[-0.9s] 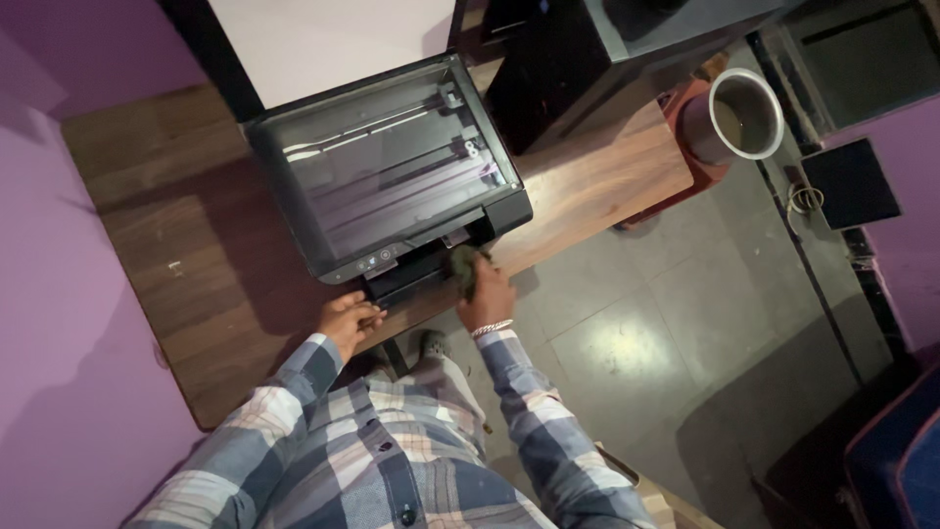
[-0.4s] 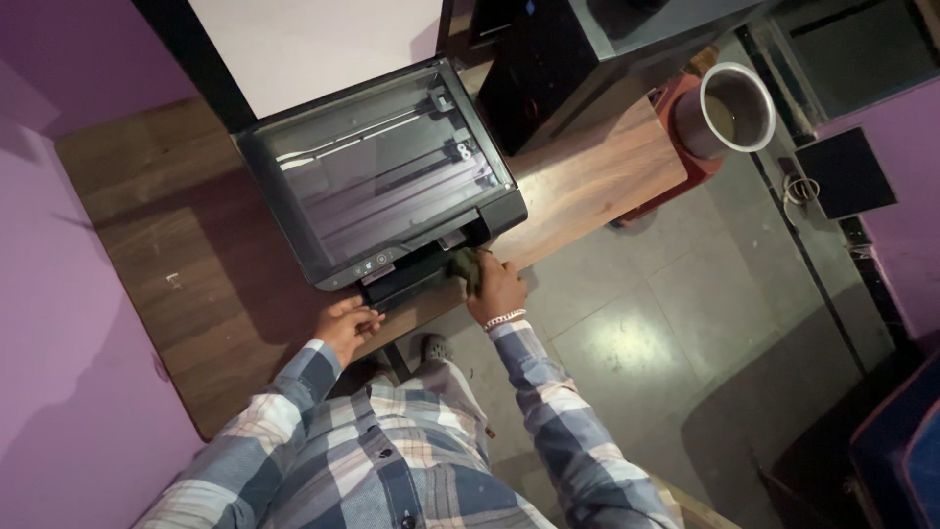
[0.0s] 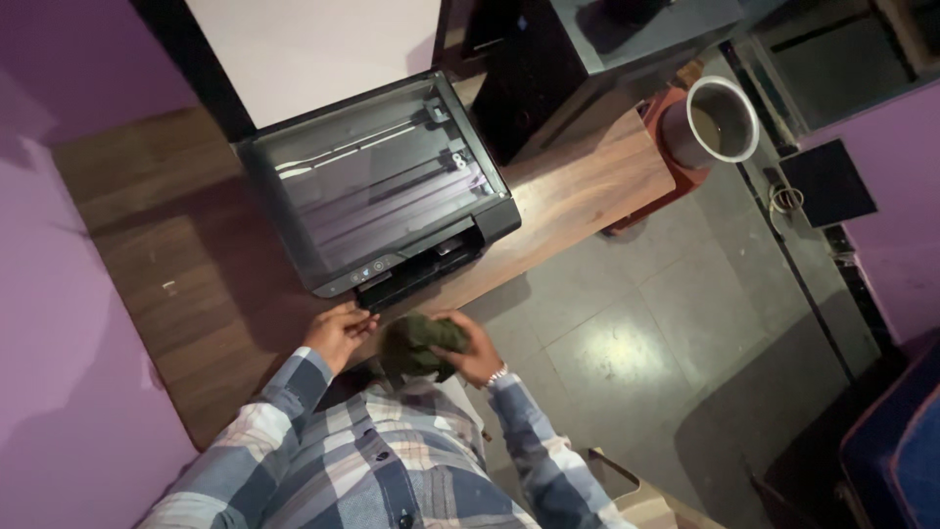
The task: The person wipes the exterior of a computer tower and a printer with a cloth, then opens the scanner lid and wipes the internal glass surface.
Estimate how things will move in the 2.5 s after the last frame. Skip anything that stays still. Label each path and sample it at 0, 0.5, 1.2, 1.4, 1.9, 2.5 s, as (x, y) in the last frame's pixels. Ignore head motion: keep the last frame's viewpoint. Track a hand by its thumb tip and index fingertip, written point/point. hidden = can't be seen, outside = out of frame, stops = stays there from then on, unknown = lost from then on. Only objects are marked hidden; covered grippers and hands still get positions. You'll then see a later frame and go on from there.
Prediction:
dark green cloth: (419, 347) (499, 349) (543, 342) (554, 344) (502, 341) (431, 300)
black printer output tray: (416, 279) (415, 256) hidden hidden hidden hidden
left hand: (361, 313)/(365, 306) (363, 300)/(375, 285) (387, 282)/(389, 270) (368, 310)/(366, 295) (401, 342)/(369, 303) (294, 305)/(264, 286)
right hand: (433, 352)/(433, 323) (504, 350)/(513, 328) (550, 343)/(559, 322) (569, 338)/(571, 317) (533, 316)/(504, 308) (467, 292)/(451, 273)

